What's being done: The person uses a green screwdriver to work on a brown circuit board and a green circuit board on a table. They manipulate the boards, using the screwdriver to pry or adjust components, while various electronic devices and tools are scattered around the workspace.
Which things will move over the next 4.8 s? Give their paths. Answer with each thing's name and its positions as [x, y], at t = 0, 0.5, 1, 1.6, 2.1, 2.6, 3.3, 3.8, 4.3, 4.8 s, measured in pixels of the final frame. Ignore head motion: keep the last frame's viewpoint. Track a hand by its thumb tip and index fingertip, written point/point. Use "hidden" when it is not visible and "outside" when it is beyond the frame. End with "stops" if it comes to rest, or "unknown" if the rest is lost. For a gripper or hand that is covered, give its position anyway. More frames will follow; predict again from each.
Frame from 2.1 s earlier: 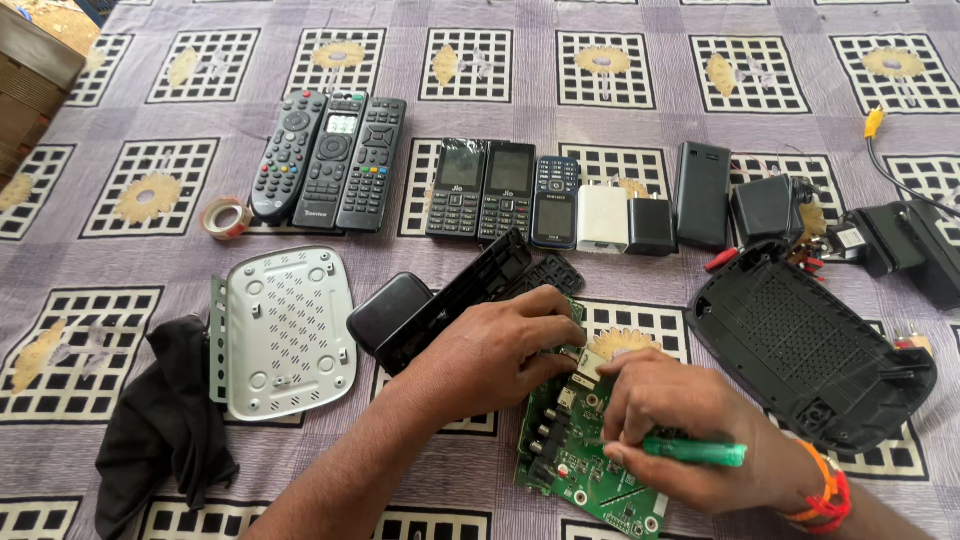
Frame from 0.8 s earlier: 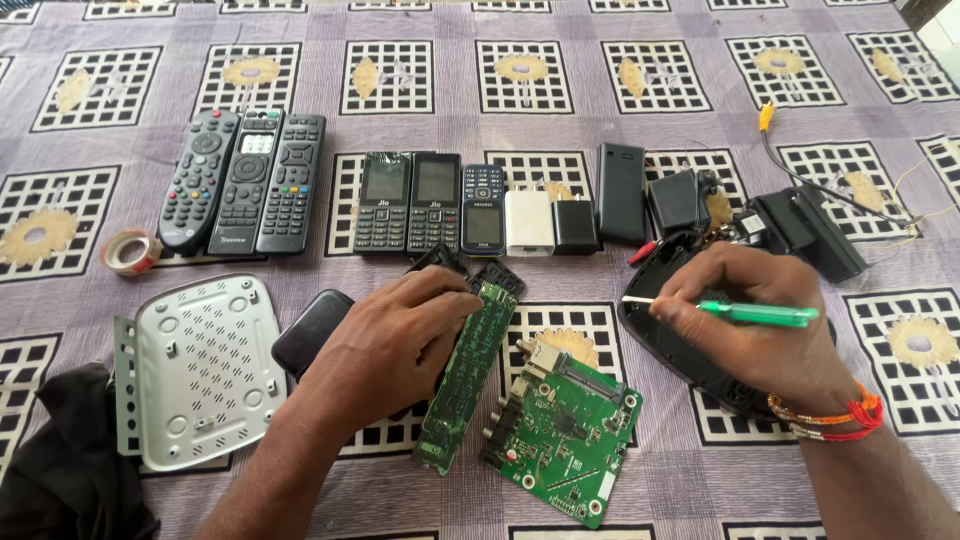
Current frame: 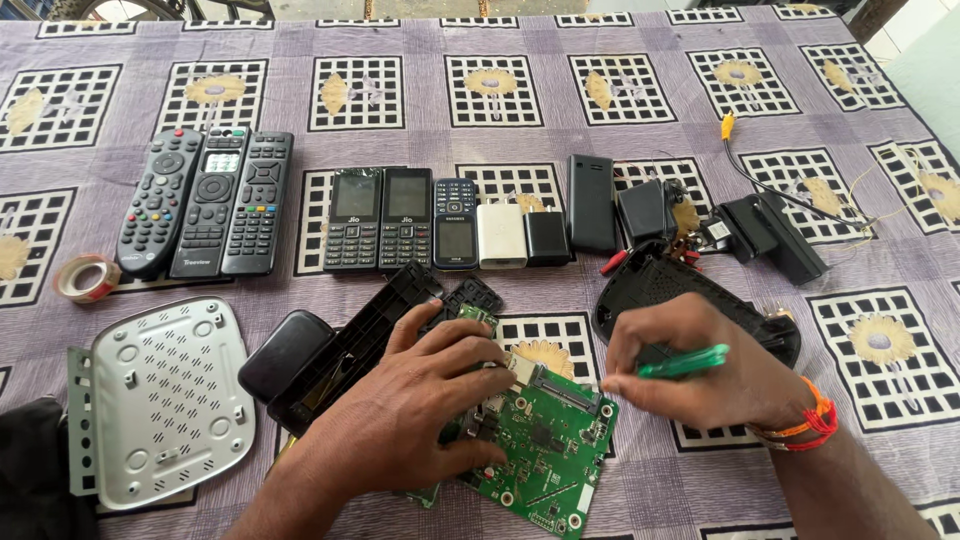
green-handled screwdriver: [663, 369] [632, 378] [636, 386] [615, 402] [609, 402] [611, 397] [595, 418] stops
square green circuit board with ports: [542, 447] [536, 441] [533, 421] [532, 422] [532, 423] [532, 421] [526, 421] [525, 425] stops
left hand: [502, 470]/[512, 391] [488, 500]/[516, 373] [471, 431]/[505, 371] [472, 433]/[504, 371] [470, 434]/[502, 371] [470, 436]/[501, 372] [470, 435]/[502, 371] [473, 440]/[499, 376] stops
right hand: [615, 391]/[624, 387] [602, 415]/[603, 400] [634, 413]/[604, 409] [607, 432]/[583, 421] [599, 433]/[580, 421] [600, 429]/[583, 420] [587, 443]/[574, 430] [573, 448]/[566, 434] stops

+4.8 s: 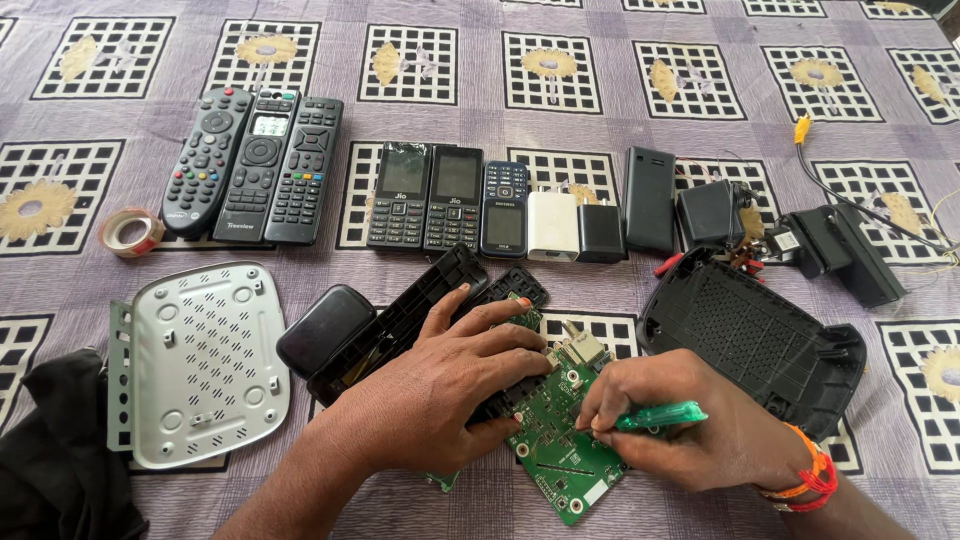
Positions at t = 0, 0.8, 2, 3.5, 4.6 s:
green-handled screwdriver: [634, 422] [634, 411] [638, 431] [611, 411] [615, 409]
left hand: [515, 436]/[542, 371] [513, 433]/[543, 371] [512, 432]/[542, 370] [488, 443]/[547, 377] [490, 444]/[545, 376]
right hand: [616, 447]/[617, 435] [610, 440]/[612, 434] [611, 458]/[613, 443] [597, 429]/[575, 422] [594, 425]/[581, 423]

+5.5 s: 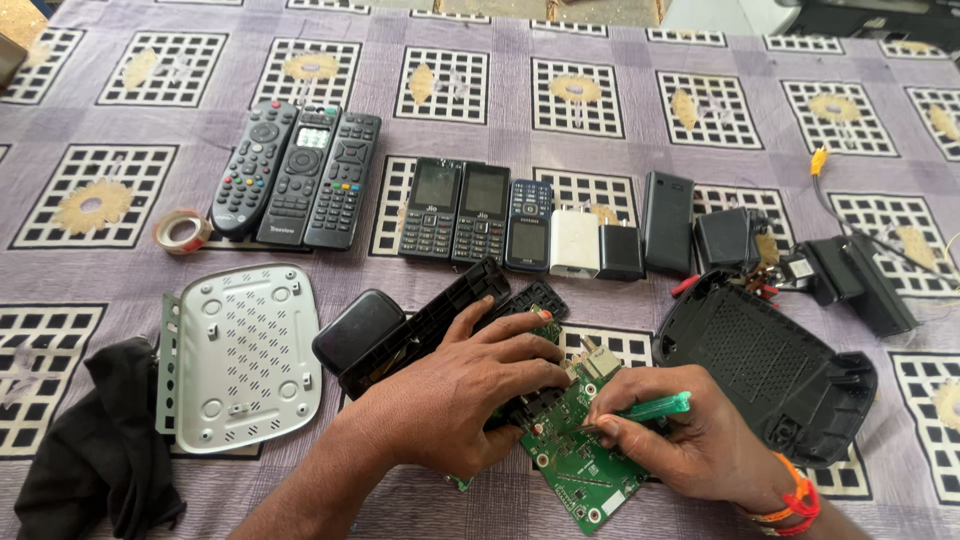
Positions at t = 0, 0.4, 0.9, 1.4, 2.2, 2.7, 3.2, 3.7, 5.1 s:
green-handled screwdriver: [631, 414] [620, 425] [607, 435] [608, 437] [614, 428] [615, 416] [617, 413] [622, 411] [630, 409]
right hand: [612, 428]/[597, 423] [604, 438]/[593, 433] [592, 448]/[578, 440] [592, 451]/[580, 446] [599, 440]/[583, 435] [600, 428]/[585, 423] [602, 425]/[590, 421] [608, 425]/[596, 423] [616, 428]/[604, 423]

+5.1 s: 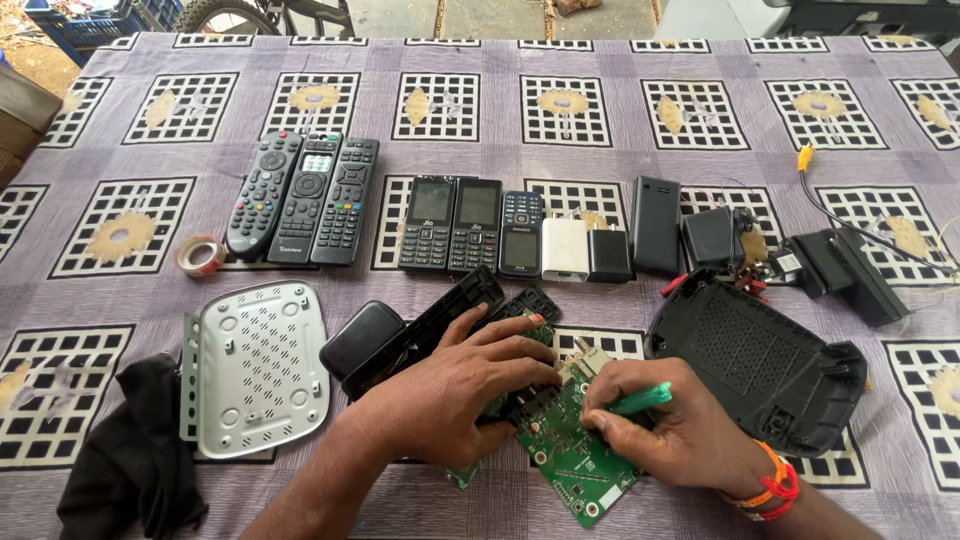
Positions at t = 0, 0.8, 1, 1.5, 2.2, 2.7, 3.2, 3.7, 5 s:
green-handled screwdriver: [618, 407] [629, 395] [634, 393] [650, 402] [643, 400] [673, 400] [701, 503] outside outside
square green circuit board with ports: [576, 432] [580, 432] [582, 432] [582, 434] [585, 432] [585, 432] [588, 444] stops
left hand: [504, 440]/[559, 379] [506, 440]/[560, 378] [502, 439]/[562, 379] [504, 442]/[558, 383] [531, 451]/[556, 384] [515, 417]/[567, 373] [572, 503]/[591, 423] outside/[573, 534] outside
right hand: [604, 426]/[594, 422] [610, 416]/[604, 418] [607, 413]/[606, 413] [625, 429]/[623, 424] [615, 433]/[609, 413] [650, 427]/[643, 413] [691, 518]/[665, 476] outside/[689, 531] outside

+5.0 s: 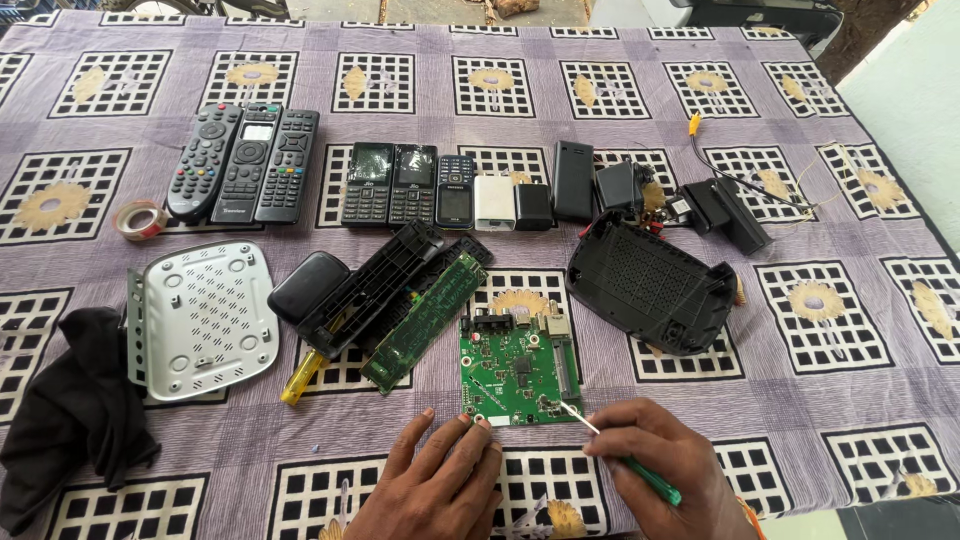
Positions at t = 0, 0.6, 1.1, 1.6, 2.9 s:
left hand: [500, 493]/[495, 454] [519, 525]/[510, 433] stops

